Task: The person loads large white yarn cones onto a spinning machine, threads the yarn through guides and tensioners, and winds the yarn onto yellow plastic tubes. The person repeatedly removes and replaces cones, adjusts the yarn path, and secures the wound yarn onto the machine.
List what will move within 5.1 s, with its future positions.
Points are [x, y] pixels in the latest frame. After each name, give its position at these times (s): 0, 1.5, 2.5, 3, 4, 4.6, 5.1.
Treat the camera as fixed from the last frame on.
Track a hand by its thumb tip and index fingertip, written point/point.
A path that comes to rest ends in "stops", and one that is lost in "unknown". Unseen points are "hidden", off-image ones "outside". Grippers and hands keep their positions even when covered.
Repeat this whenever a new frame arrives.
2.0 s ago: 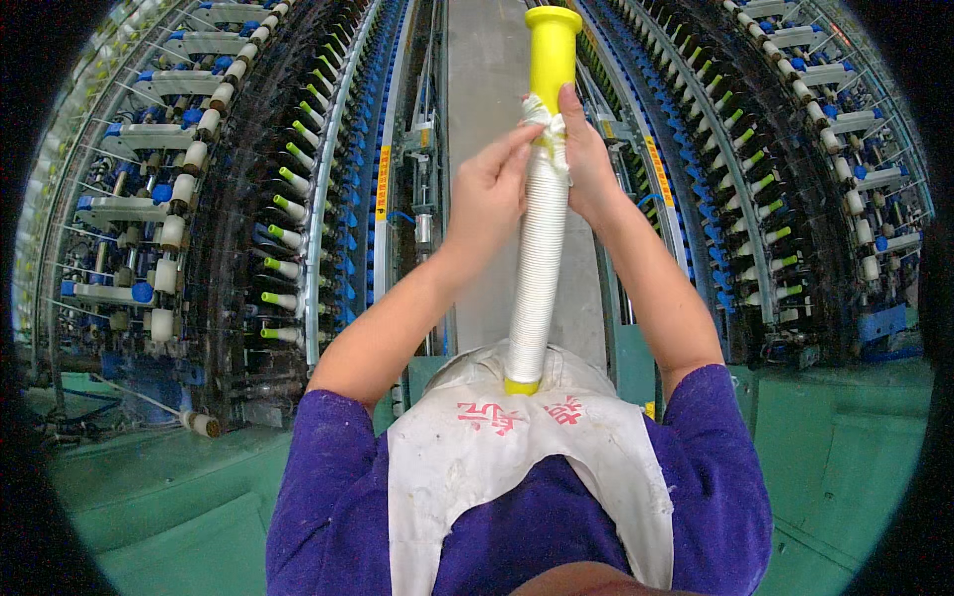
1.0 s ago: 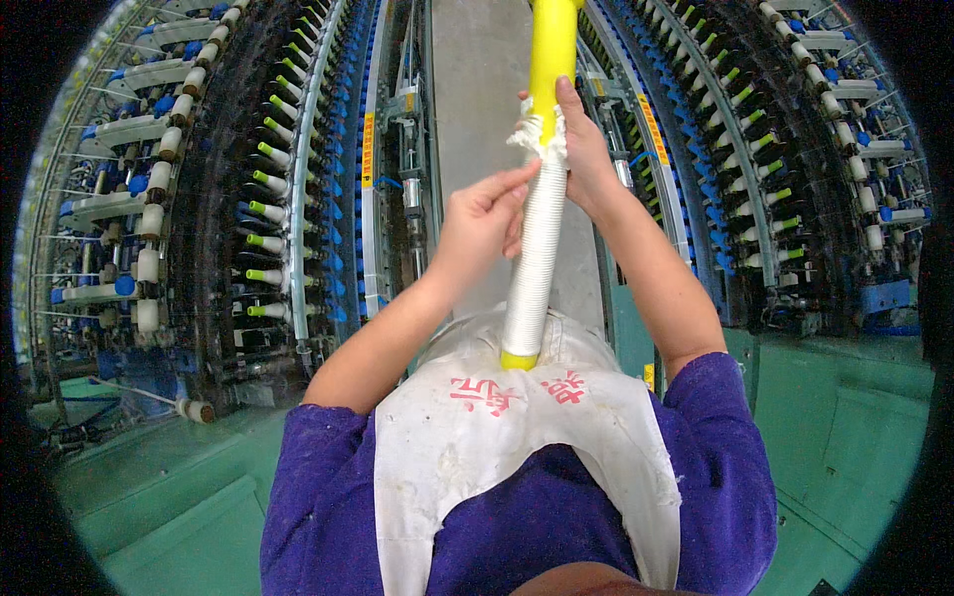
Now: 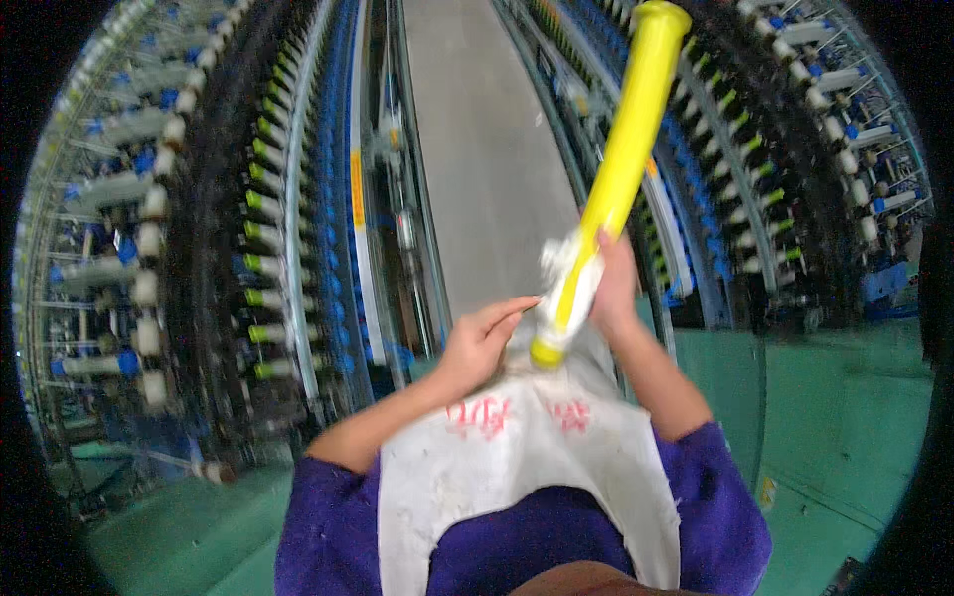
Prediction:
yellow plastic tube: [614, 186] outside outside outside hidden hidden hidden
white roving remnant: [566, 286] outside outside hidden hidden hidden hidden
left hand: [518, 314]/[529, 296] outside outside outside outside outside outside
right hand: [594, 236]/[580, 240] outside/[455, 3] outside outside outside outside outside

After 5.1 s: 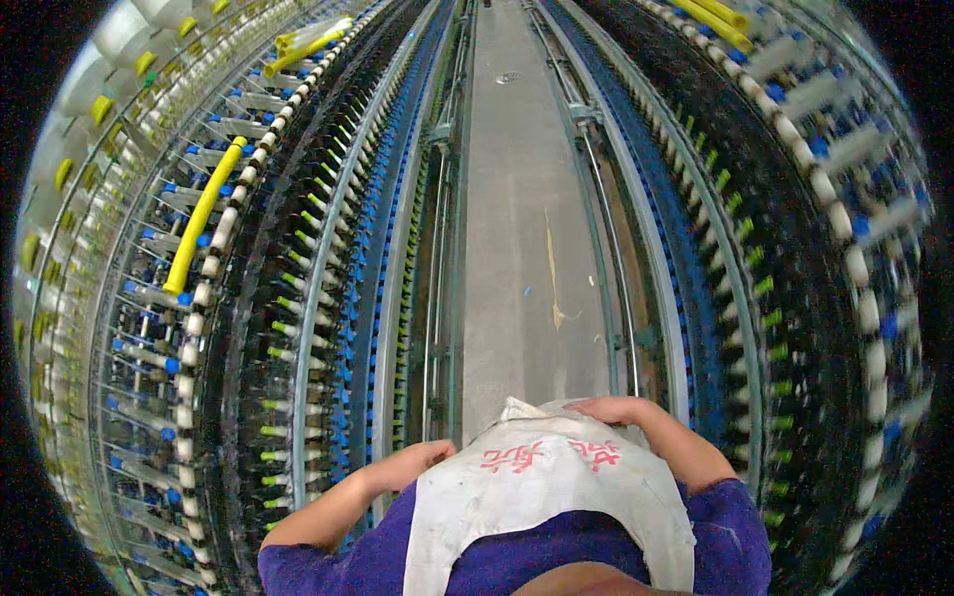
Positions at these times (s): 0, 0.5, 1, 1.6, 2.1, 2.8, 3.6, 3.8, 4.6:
left hand: [458, 482]/[453, 469] [408, 83]/[411, 61] outside outside outside [354, 12]/[351, 13] outside [408, 21]/[407, 22] [435, 78]/[434, 78]
right hand: [569, 416]/[561, 415] [592, 229]/[598, 235] [613, 196]/[618, 203] [542, 83]/[544, 87] [562, 78]/[563, 82] outside [375, 12]/[372, 15] stops

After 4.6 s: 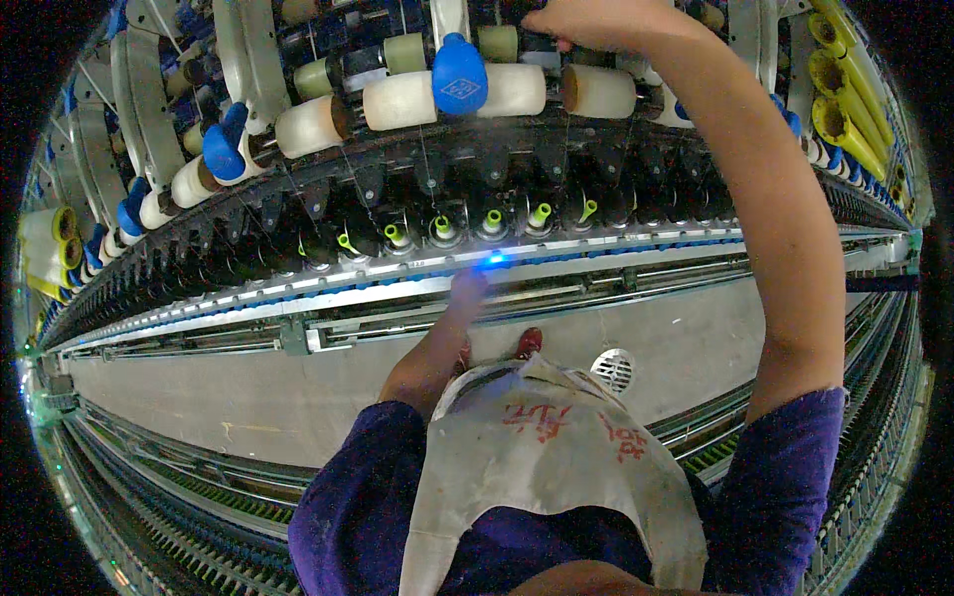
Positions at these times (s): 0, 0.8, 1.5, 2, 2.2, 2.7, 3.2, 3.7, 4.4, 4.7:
green bobbin with white yarn: [493, 225] [503, 212] [445, 336] [506, 321] [497, 322] [444, 324] [460, 329] [481, 347] [327, 337] [356, 335]
left hand: [483, 280]/[481, 277] [519, 211]/[509, 189] [302, 231]/[351, 223] [526, 353]/[516, 296] [521, 357]/[505, 290] [437, 346]/[432, 302] [486, 353]/[478, 314] [496, 376]/[485, 313] [319, 333]/[310, 306] [360, 341]/[368, 292]
right hand: [542, 13]/outside [551, 19]/outside [514, 322]/[507, 262] [538, 311]/[549, 297] [514, 306]/[532, 298] [705, 215]/[697, 224] [513, 317]/[518, 297] [517, 311]/[517, 298] [623, 298]/[625, 298] [632, 289]/[638, 288]

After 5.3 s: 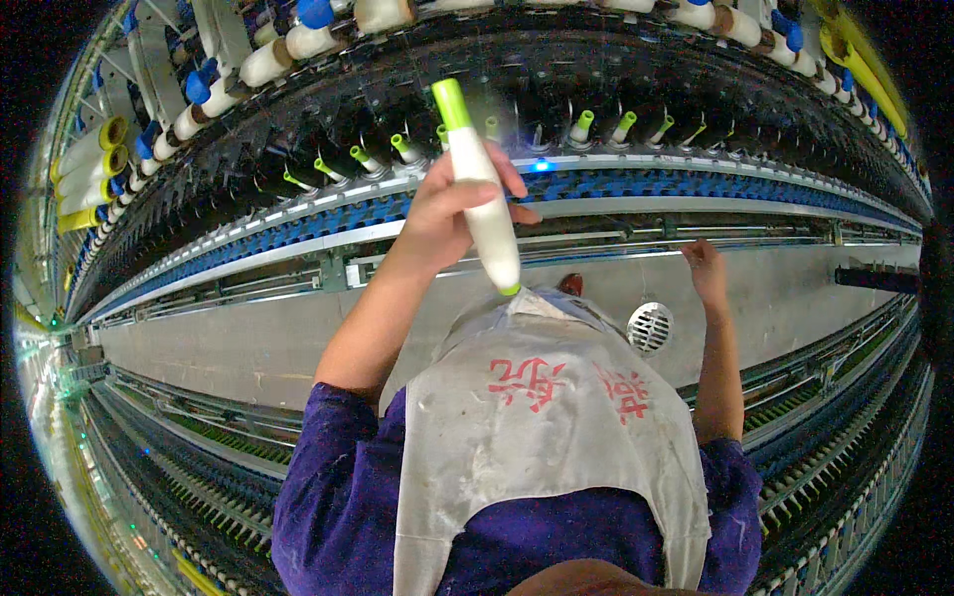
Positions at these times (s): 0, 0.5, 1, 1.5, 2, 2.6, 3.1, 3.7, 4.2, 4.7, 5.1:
green bobbin with white yarn: [479, 189] [516, 196] [329, 285] [270, 266] [298, 269] [436, 142] [534, 100] [536, 133] stops
left hand: [489, 195]/[505, 156] [537, 216]/[544, 165] [321, 261]/[331, 268] [239, 270]/[251, 260] [266, 270]/[279, 267] [438, 166]/[425, 134] [544, 101]/[513, 76] [524, 180]/[517, 187] [513, 222]/[515, 232] [369, 540]/[379, 529] outside
right hand: [686, 247]/[689, 246] [602, 186]/[606, 182] [671, 163]/[668, 161] [537, 163]/[550, 165] [558, 170]/[548, 160] [555, 217]/[540, 205] [747, 224]/[739, 207] [907, 195]/[898, 191] [663, 12]/[648, 10] outside outside

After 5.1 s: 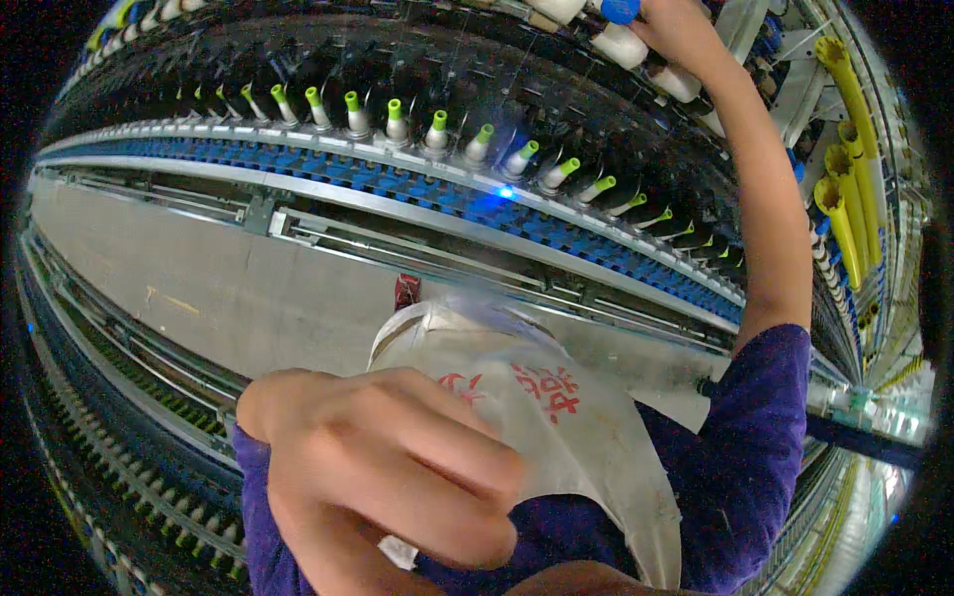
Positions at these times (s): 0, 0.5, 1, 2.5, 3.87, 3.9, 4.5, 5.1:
yellow plastic tube: hidden hidden hidden hidden [79, 206] [79, 206] [73, 216] [80, 181]
left hand: outside [431, 451]/[443, 428] [237, 465]/[243, 451] [84, 376]/[91, 362] [91, 323]/[99, 310] [91, 323]/[99, 311] [107, 314]/[115, 308] [69, 288]/[72, 281]
right hand: [635, 29]/[643, 20] [729, 50]/[731, 52] [393, 296]/[397, 270] unknown

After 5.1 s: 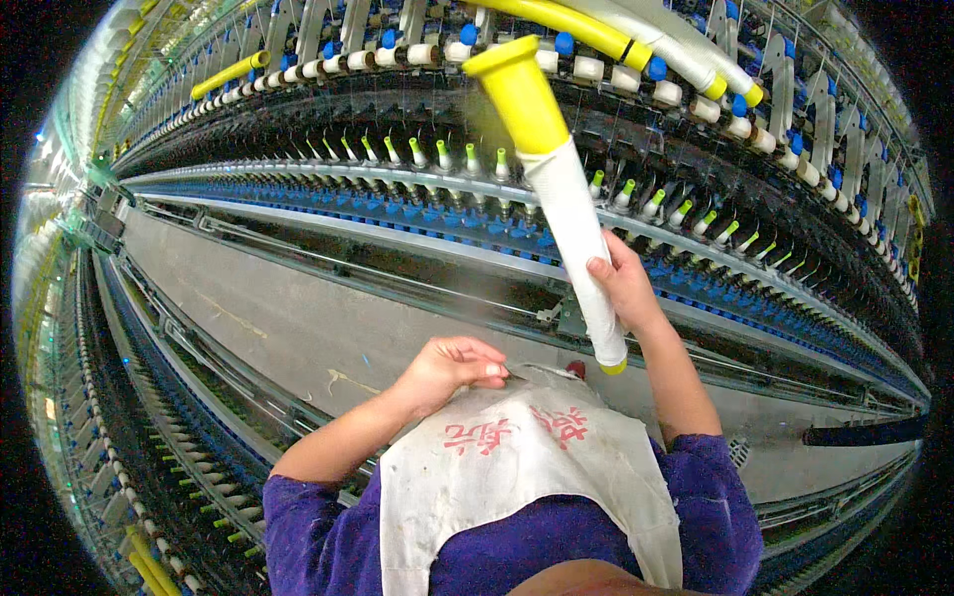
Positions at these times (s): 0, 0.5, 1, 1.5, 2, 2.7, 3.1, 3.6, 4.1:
yellow plastic tube: [572, 216] [565, 203] [546, 207] [484, 204] [516, 217] [537, 268] [616, 266] [558, 188] [802, 158]
white roving remnant: [581, 246] [566, 217] [548, 223] [488, 233] [513, 255] [515, 348] [547, 345] [578, 392] [701, 339]
left hand: [497, 367]/[501, 357] [471, 228]/[470, 232] [459, 232]/[466, 240] [439, 79]/[451, 71] [488, 150]/[506, 127] [495, 376]/[512, 357] [496, 392]/[514, 379] [580, 234]/[575, 210] [806, 206]/[795, 182]
right hand: [583, 259]/[577, 235] [584, 183]/[549, 198] [562, 195]/[533, 210] [501, 197]/[469, 217] [514, 58]/[484, 79] [525, 274]/[506, 279] [586, 299]/[571, 282] [560, 389]/[545, 368] [687, 350]/[690, 339]

